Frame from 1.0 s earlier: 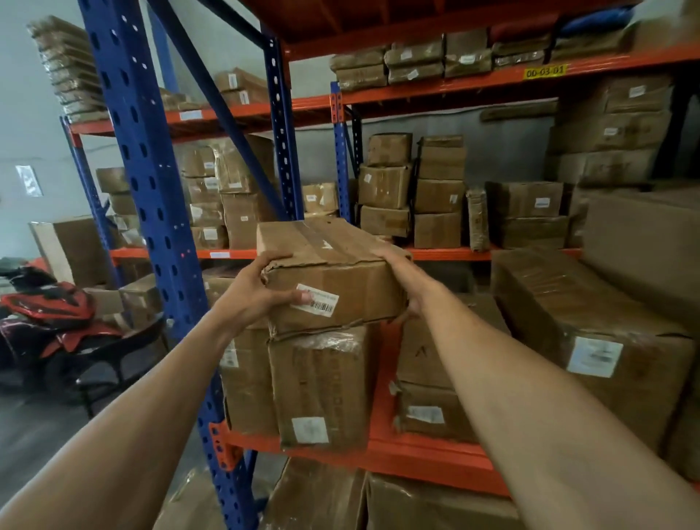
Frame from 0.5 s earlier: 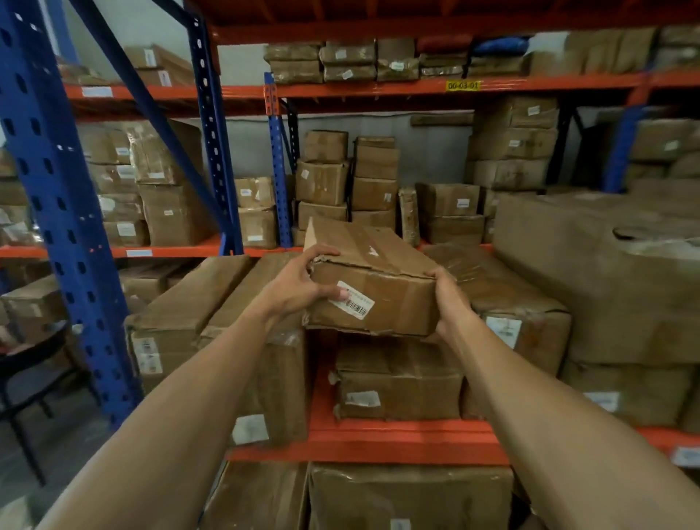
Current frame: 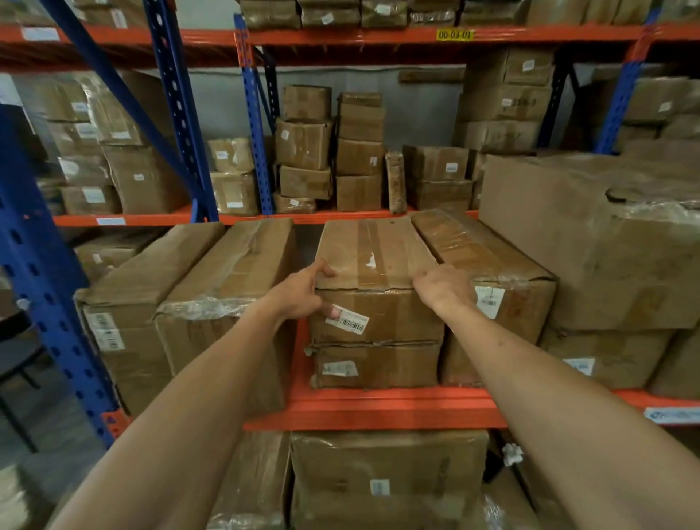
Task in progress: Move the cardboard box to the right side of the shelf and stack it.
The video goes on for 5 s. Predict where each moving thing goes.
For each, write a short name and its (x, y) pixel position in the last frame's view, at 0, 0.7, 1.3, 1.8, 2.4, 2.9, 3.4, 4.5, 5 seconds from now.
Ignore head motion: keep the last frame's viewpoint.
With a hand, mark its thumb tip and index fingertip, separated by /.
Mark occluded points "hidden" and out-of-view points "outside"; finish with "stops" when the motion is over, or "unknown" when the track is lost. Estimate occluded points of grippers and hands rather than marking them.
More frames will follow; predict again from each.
cardboard box with clear tape and square white label: (227, 306) (227, 306) (228, 316) (243, 320) (246, 292) (288, 209) (451, 211) (481, 219) (498, 212)
left hand: (339, 315)/(334, 278) (264, 308)/(157, 281) (260, 374)/(175, 399) unknown
right hand: (422, 268)/(432, 279) (314, 269)/(294, 223) (228, 360)/(157, 317) (225, 335)/(195, 289) (208, 216)/(249, 217) (366, 128)/(349, 165) (569, 165)/(533, 180) (520, 173)/(520, 194) (425, 172)/(433, 155)

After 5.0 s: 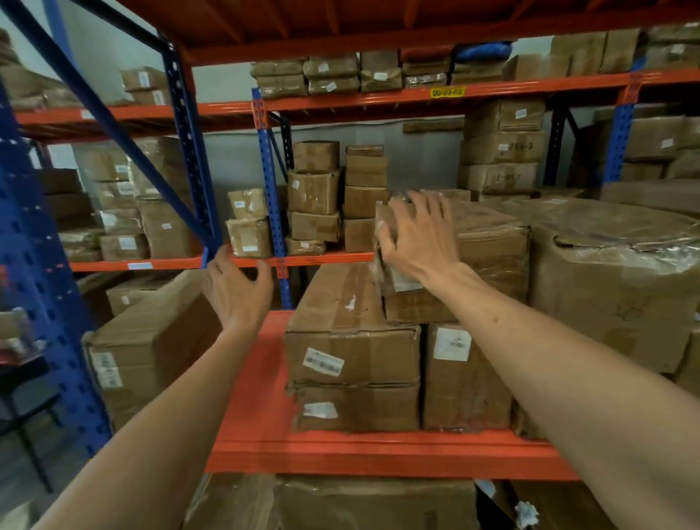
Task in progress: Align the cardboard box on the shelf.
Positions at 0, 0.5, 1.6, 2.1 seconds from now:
cardboard box with clear tape and square white label: (459, 257) (406, 260) stops
long cardboard box with barcode and handwriting: (159, 348) (166, 353) (258, 361) (260, 360)
left hand: (262, 260)/(228, 251) (180, 369)/(96, 354) (215, 412)/(201, 355) (215, 413)/(201, 356)
right hand: (384, 224)/(396, 208) (170, 351)/(148, 307) (280, 416)/(283, 369) (291, 394)/(286, 365)

